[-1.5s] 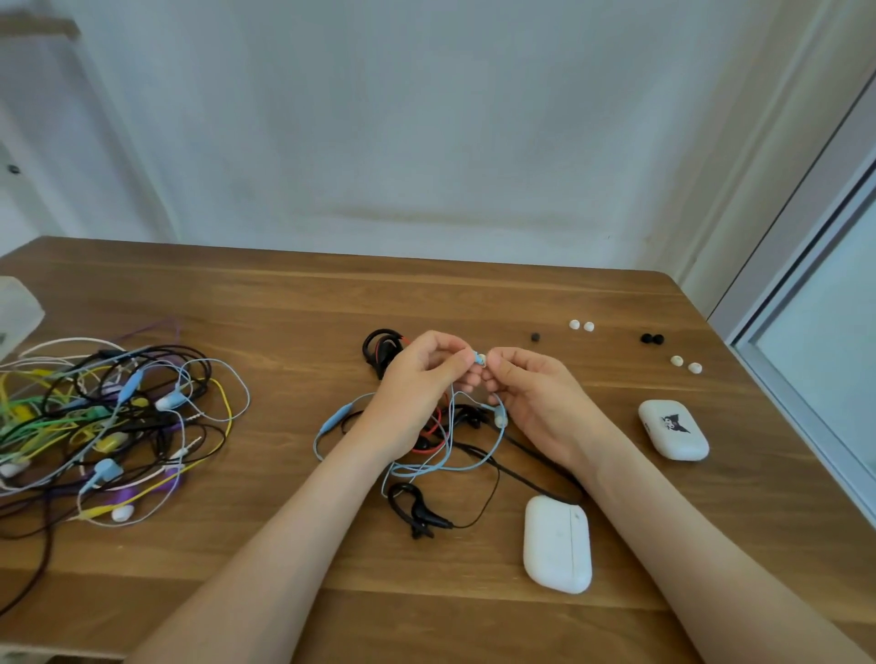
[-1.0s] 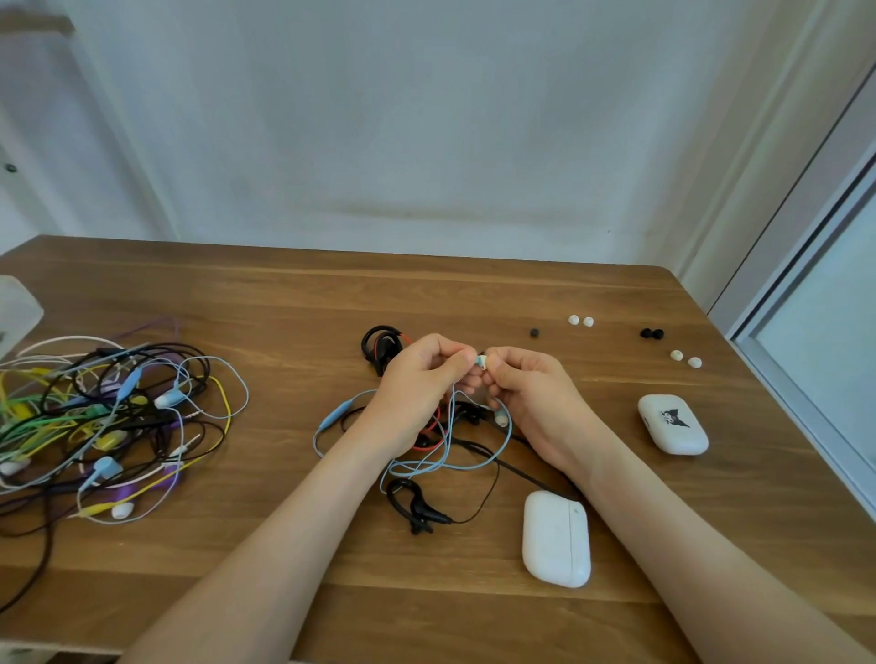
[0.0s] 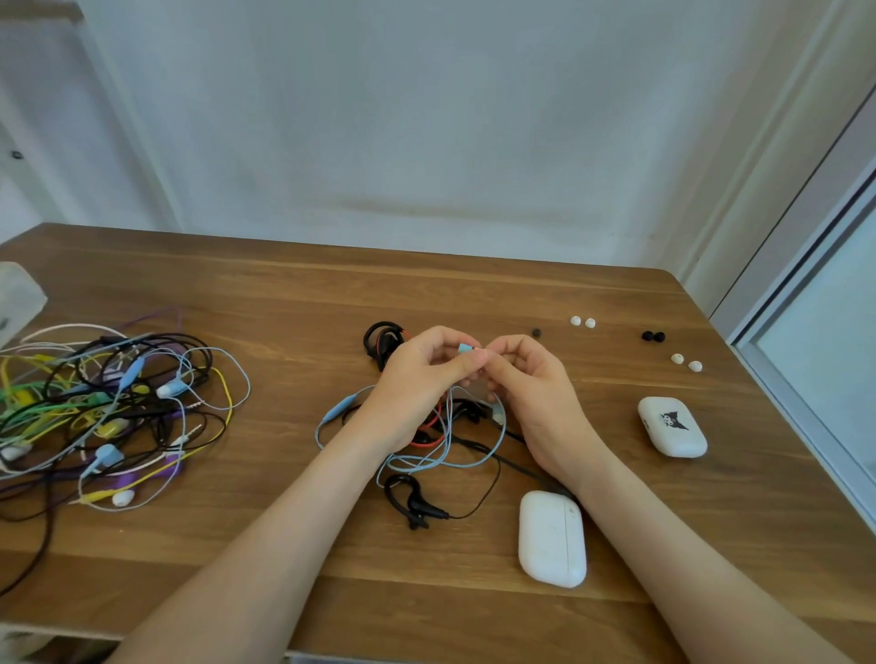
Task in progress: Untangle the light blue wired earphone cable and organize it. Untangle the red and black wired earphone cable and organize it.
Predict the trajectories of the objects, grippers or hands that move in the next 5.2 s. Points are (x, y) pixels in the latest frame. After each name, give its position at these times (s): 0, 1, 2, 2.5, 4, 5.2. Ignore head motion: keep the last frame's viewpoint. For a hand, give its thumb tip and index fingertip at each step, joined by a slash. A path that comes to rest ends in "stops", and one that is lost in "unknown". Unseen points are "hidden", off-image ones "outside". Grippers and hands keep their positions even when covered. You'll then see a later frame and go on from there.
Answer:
light blue wired earphones: (443, 430) (379, 423) (394, 361) (417, 312) (395, 221) (115, 374)
red-cabled ear-hook earphones: (428, 424) (428, 424) (428, 424) (428, 424) (428, 424) (422, 388)
black ear-hook earphones: (457, 479) (459, 463) (446, 479) (467, 451) (463, 444) (463, 444)
left hand: (482, 353)/(484, 348) (371, 338)/(389, 353) (372, 323)/(364, 374) (388, 270)/(388, 314) (365, 218)/(362, 294) (260, 308)/(269, 307)
right hand: (481, 354)/(479, 356) (437, 409)/(427, 393) (427, 342)/(428, 351) (486, 307)/(485, 339) (421, 223)/(431, 280) (408, 375)/(440, 361)

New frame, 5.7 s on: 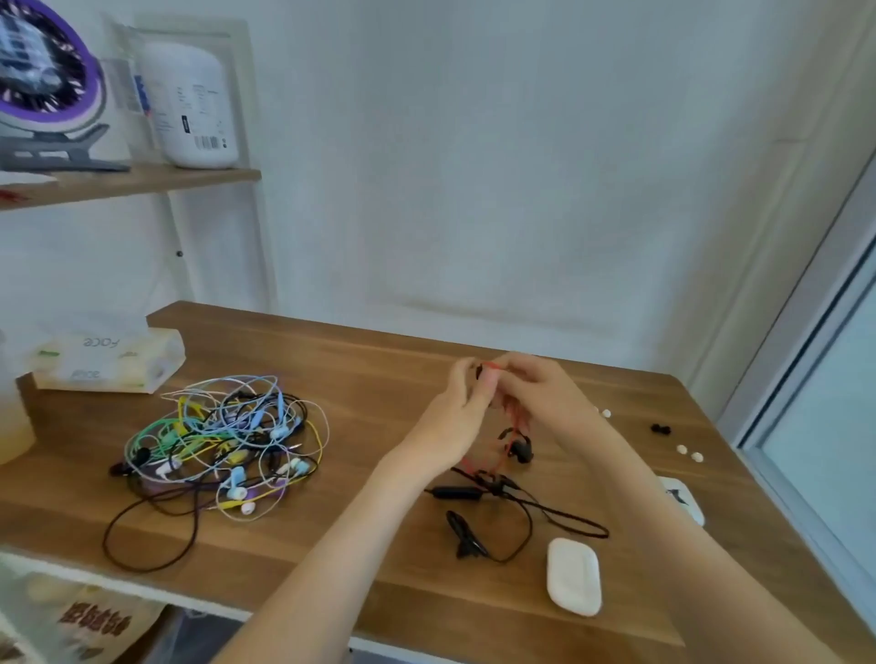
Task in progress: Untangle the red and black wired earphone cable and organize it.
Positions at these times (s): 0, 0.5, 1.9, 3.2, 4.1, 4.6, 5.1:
red-cabled ear-hook earphones: (509, 411) (492, 386) (449, 388) (485, 453) (487, 454) (489, 432) (455, 445)
left hand: (497, 364)/(482, 349) (462, 323)/(476, 337) (376, 328)/(387, 334) (515, 417)/(503, 422) (501, 438)/(498, 430) (487, 377)/(490, 385) (436, 372)/(442, 386)
right hand: (490, 369)/(477, 378) (474, 425)/(467, 407) (502, 461)/(504, 459) (504, 404)/(489, 419) (527, 384)/(519, 376) (517, 435)/(489, 430) (457, 471)/(417, 449)

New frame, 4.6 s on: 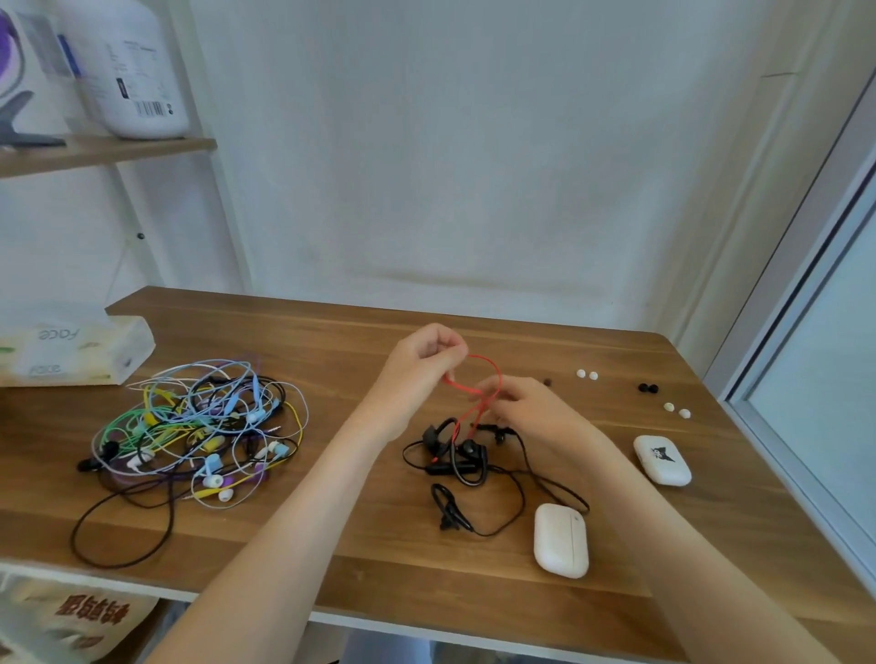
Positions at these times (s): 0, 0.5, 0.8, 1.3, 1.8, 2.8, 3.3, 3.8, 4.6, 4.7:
red-cabled ear-hook earphones: (469, 404) (436, 419) (437, 414) (449, 435) (449, 451) (436, 439) (447, 448) (455, 434) (460, 445) (459, 446)
black ear-hook earphones: (498, 476) (476, 486) stops
dark grey silicone ear tip: hidden (503, 397) (503, 397) (503, 397) (503, 397) (483, 384) (480, 391) (485, 385) (482, 394) (483, 394)
left hand: (464, 348)/(467, 356) (411, 346)/(418, 360) (398, 337)/(406, 340) (418, 352)/(416, 355) (477, 396)/(477, 411) (459, 364)/(478, 387) (465, 394)/(474, 394) (476, 387)/(477, 375) (470, 400)/(486, 391) (468, 404)/(487, 392)
right hand: (500, 405)/(472, 401) (440, 445)/(397, 426) (424, 419)/(425, 422) (446, 388)/(449, 388) (530, 383)/(512, 365) (483, 388)/(481, 382) (482, 393)/(478, 389) (490, 385)/(483, 380) (483, 399)/(477, 393) (483, 398)/(479, 393)

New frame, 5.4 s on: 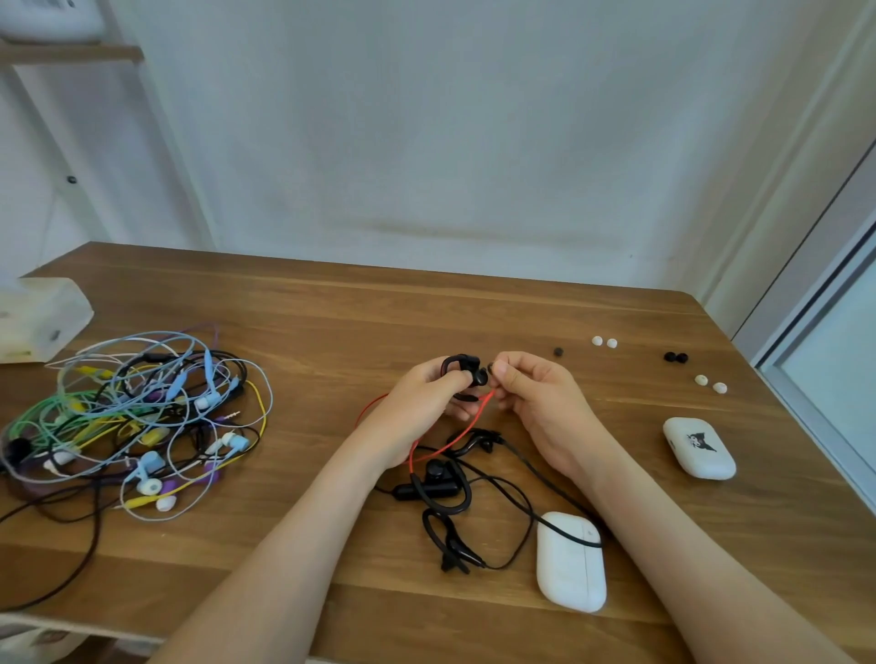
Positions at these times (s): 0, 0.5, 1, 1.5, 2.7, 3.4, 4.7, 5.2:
left hand: (471, 373)/(488, 372) (472, 373)/(483, 367) (475, 374)/(479, 373) (476, 365)/(472, 371) (476, 368)/(469, 378) (476, 365)/(481, 363) (447, 358)/(454, 360) (446, 325)/(451, 379)
right hand: (491, 367)/(488, 375) (487, 367)/(484, 376) (487, 372)/(480, 384) (491, 363)/(480, 376) (488, 368)/(477, 376) (486, 369)/(480, 362) (490, 377)/(500, 355) (469, 381)/(481, 356)

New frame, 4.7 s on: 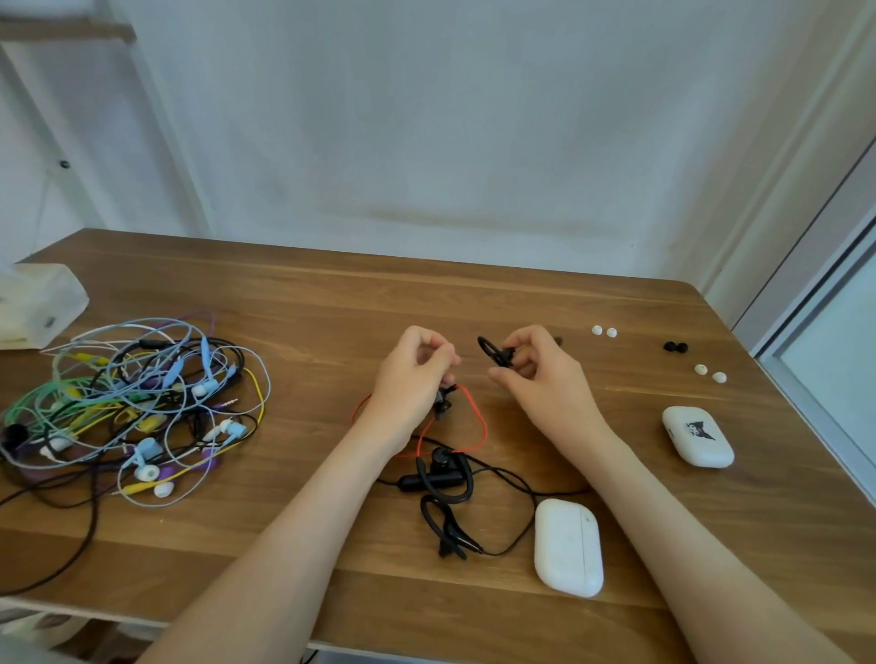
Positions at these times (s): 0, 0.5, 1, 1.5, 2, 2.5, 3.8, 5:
dark grey silicone ear tip: (558, 340) (558, 340) hidden hidden hidden hidden (490, 369) (489, 371)
left hand: (446, 346)/(453, 348) (445, 312)/(450, 367) (473, 348)/(457, 356) (469, 361)/(471, 364) (472, 373)/(472, 360) (490, 362)/(461, 354) (481, 373)/(481, 347) (483, 371)/(485, 351)
right hand: (489, 366)/(500, 344) (469, 369)/(480, 343) (552, 353)/(545, 321) (584, 355)/(575, 345) (483, 361)/(479, 357) (480, 367)/(472, 363) (493, 363)/(484, 365) (490, 363)/(483, 377)

